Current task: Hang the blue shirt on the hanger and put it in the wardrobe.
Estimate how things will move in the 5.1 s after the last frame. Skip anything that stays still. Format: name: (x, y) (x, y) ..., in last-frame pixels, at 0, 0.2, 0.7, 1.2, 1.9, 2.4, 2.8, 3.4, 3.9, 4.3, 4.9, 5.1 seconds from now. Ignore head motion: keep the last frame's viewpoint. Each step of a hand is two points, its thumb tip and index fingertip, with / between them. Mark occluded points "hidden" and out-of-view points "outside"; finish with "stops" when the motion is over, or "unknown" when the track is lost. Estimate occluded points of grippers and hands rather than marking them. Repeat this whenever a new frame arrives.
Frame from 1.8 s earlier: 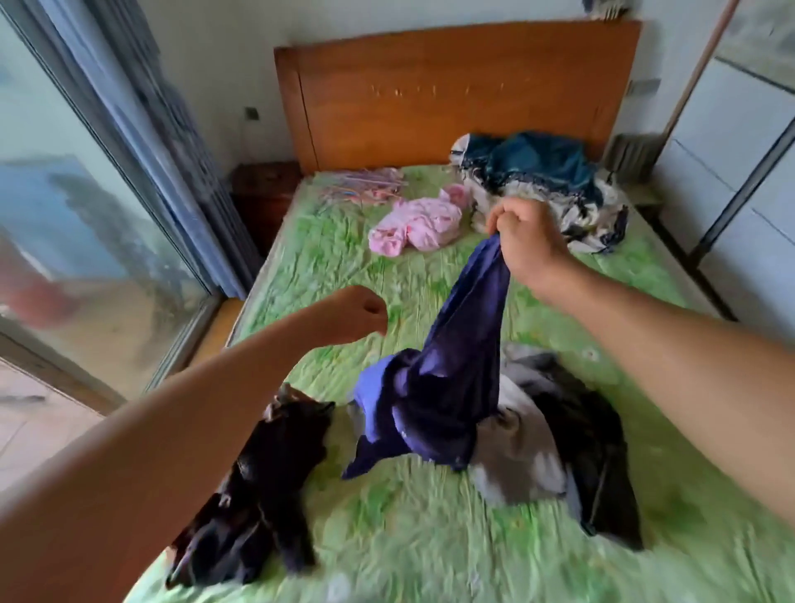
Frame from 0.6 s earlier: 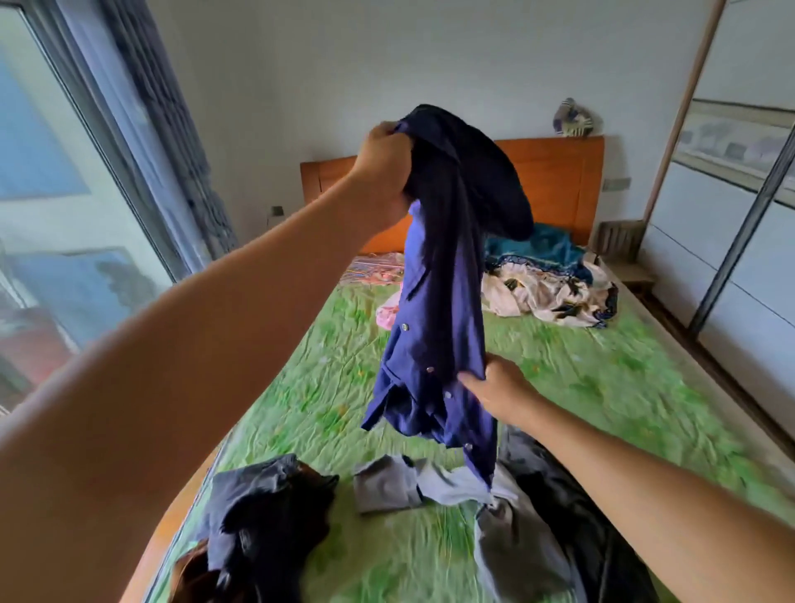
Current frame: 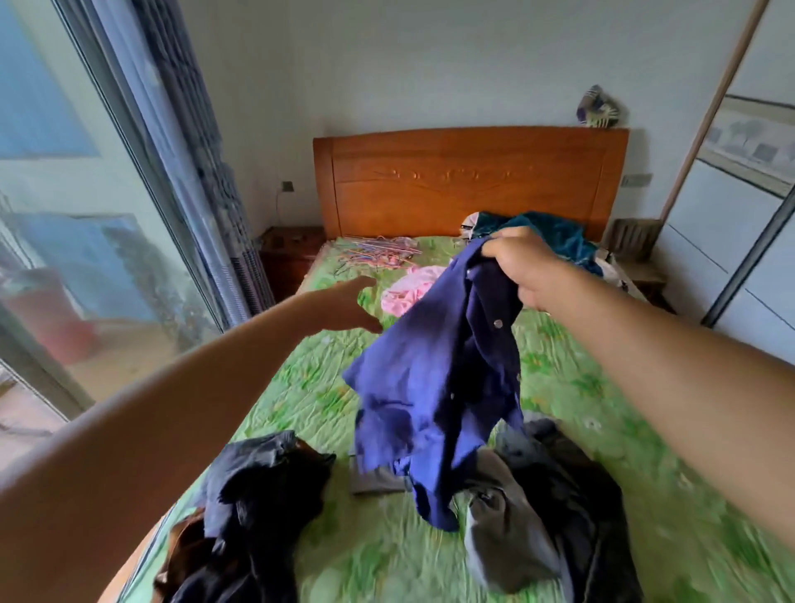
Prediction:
blue button-up shirt: (441, 373) (452, 384) (436, 361) (379, 347) (399, 408) (414, 384) (369, 365) (374, 357) (491, 387) (731, 549) outside hidden
left hand: (378, 332)/(376, 285) (454, 322)/(443, 274) (424, 234)/(426, 234) (342, 195)/(347, 190) (371, 315)/(384, 262) (345, 264)/(377, 241) (292, 258)/(303, 242) (286, 243)/(292, 235) (412, 251)/(420, 244) (584, 279)/(599, 284) outside outside
right hand: (478, 259)/(474, 261) (467, 263)/(454, 264) (449, 344)/(449, 323) (401, 388)/(383, 346) (378, 270)/(379, 278) (458, 357)/(460, 331) (444, 301)/(433, 251) (525, 250)/(512, 233) (663, 341)/(696, 325) outside unknown

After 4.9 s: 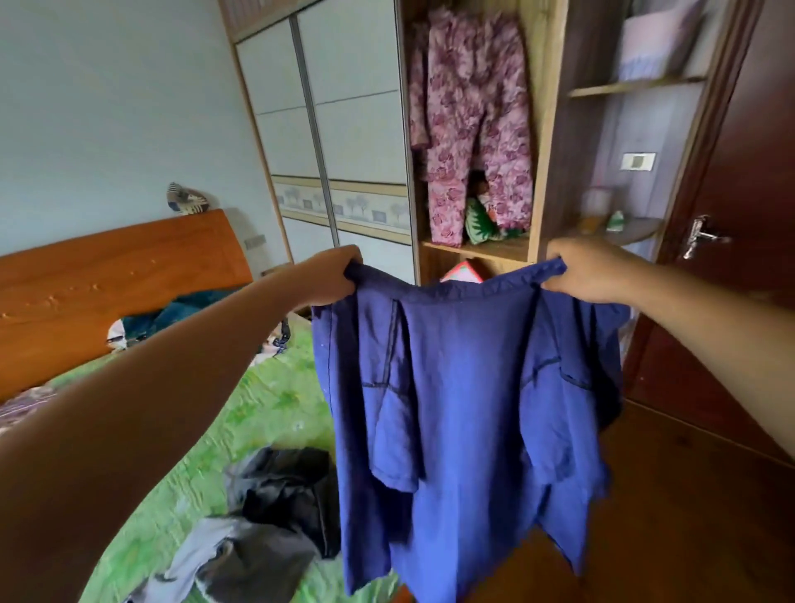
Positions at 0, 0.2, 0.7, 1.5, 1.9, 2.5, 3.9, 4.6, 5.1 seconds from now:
blue button-up shirt: (460, 416) (511, 400) (519, 319) (548, 262) (551, 242) (514, 232) (487, 171) (504, 169) (501, 215)
left hand: (342, 283)/(355, 272) (392, 277)/(400, 275) (470, 275)/(483, 271) (492, 227)/(495, 226) (491, 212)/(489, 214) (465, 206)/(464, 207) (496, 149)/(493, 151) (506, 148)/(504, 151) (502, 205)/(501, 200)
right hand: (542, 284)/(559, 279) (589, 273)/(599, 268) (602, 253)/(606, 251) (584, 223)/(593, 221) (571, 209)/(582, 209) (522, 197)/(527, 197) (541, 147)/(542, 153) (553, 147)/(554, 153) (536, 214)/(543, 219)

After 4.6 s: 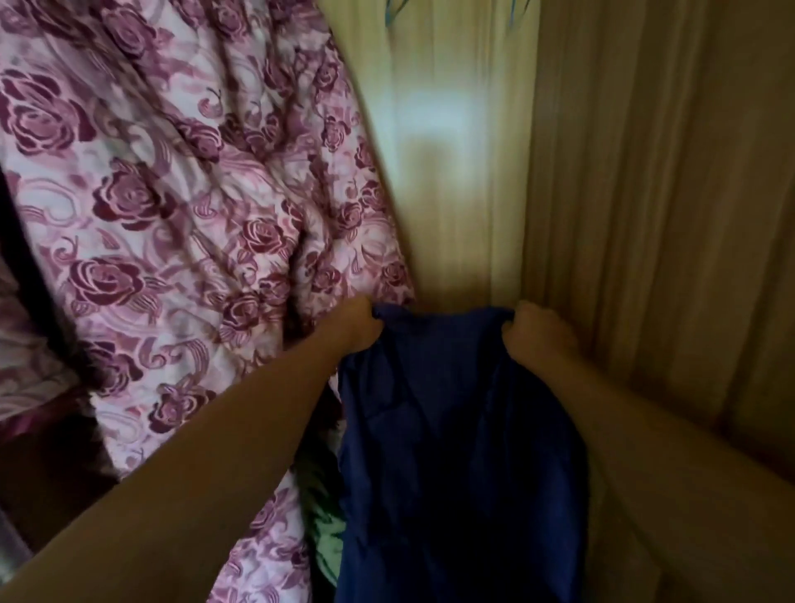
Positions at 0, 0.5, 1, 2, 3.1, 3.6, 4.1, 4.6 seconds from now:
blue button-up shirt: (460, 460) (447, 564) (435, 503) (435, 503) (435, 503) (435, 503) outside (459, 588)
blue wire hanger: (396, 11) (396, 11) (396, 11) outside (359, 116) (346, 359) (364, 469) (371, 468)
left hand: (374, 321)/(369, 328) (392, 459)/(383, 442) (389, 310)/(383, 306) (341, 80)/(335, 73) (367, 88)/(367, 128) (361, 309)/(353, 323) (378, 423)/(370, 431) (386, 426)/(376, 435)
right hand: (510, 319)/(516, 333) (483, 465)/(495, 466) (464, 320)/(476, 318) outside outside (478, 328)/(470, 371) (490, 543)/(492, 488) (488, 422)/(486, 431)

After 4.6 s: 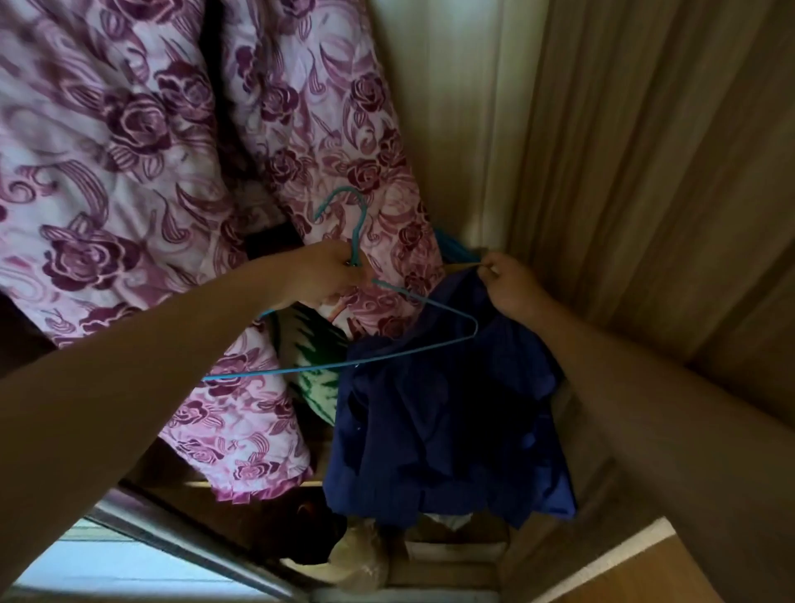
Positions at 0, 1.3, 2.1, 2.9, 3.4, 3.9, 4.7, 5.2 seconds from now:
blue button-up shirt: (447, 416) (422, 386) (386, 328) (421, 160) outside outside outside outside
blue wire hanger: (354, 317) (373, 270) (401, 158) outside outside outside hidden hidden
left hand: (368, 273)/(357, 283) (392, 316)/(416, 312) (226, 152)/(220, 163) outside outside outside outside outside
right hand: (482, 268)/(479, 279) (426, 189)/(424, 202) (453, 118)/(447, 89) outside outside outside unknown

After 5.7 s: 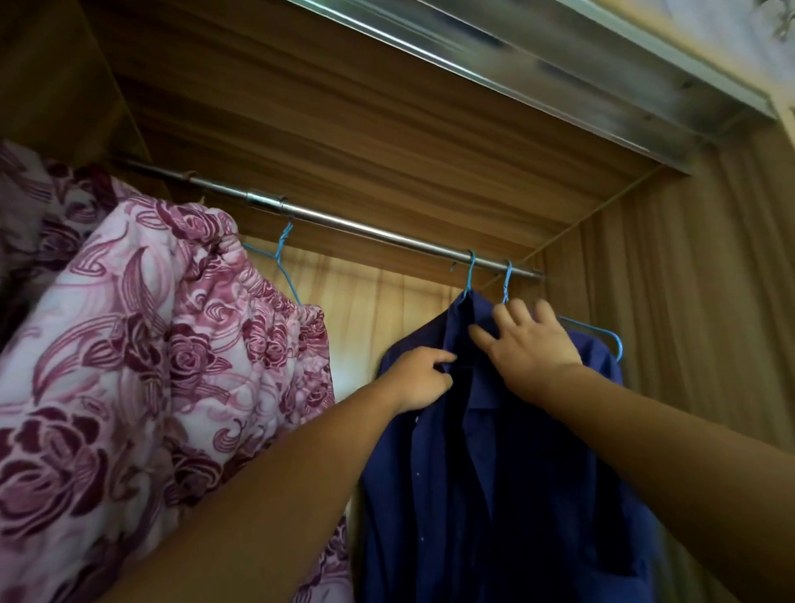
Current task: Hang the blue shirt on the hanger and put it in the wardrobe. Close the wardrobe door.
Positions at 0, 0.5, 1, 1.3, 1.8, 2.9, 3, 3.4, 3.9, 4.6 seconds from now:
blue button-up shirt: (497, 472) (518, 552) (518, 552) (518, 552) (518, 552) (518, 552) (518, 552) (518, 552) hidden hidden
blue wire hanger: (467, 305) (474, 341) (474, 341) (474, 341) hidden hidden hidden hidden hidden hidden
left hand: (445, 379)/(453, 356) (416, 473)/(415, 484) outside outside unknown
right hand: (493, 345)/(476, 325) (497, 494)/(499, 502) outside outside unknown

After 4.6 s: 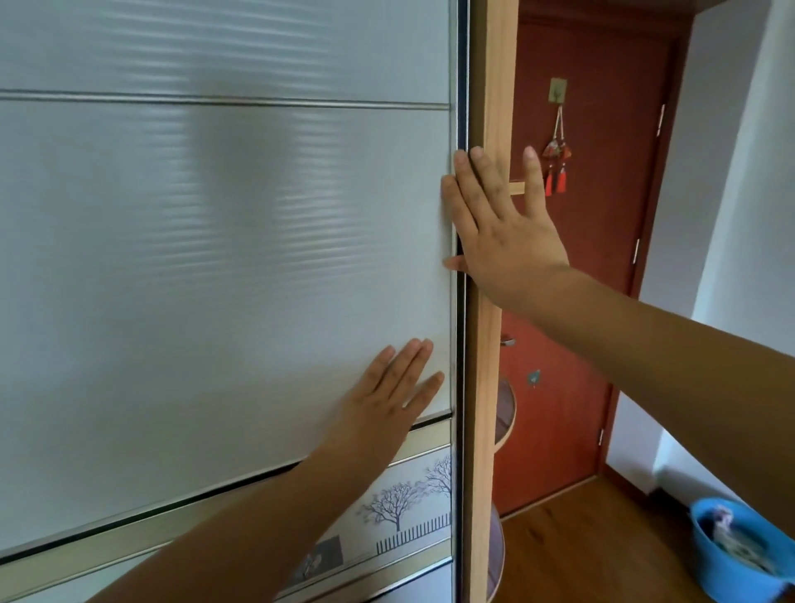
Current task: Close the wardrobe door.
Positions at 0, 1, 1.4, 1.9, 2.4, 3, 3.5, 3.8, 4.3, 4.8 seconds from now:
white sliding wardrobe door: (224, 298) outside stops
left hand: (403, 420)/(431, 361) (197, 593)/(193, 571) outside outside outside outside outside outside outside outside
right hand: (442, 252)/(453, 170) (328, 498)/(340, 473) outside/(180, 579) outside outside outside outside outside outside outside

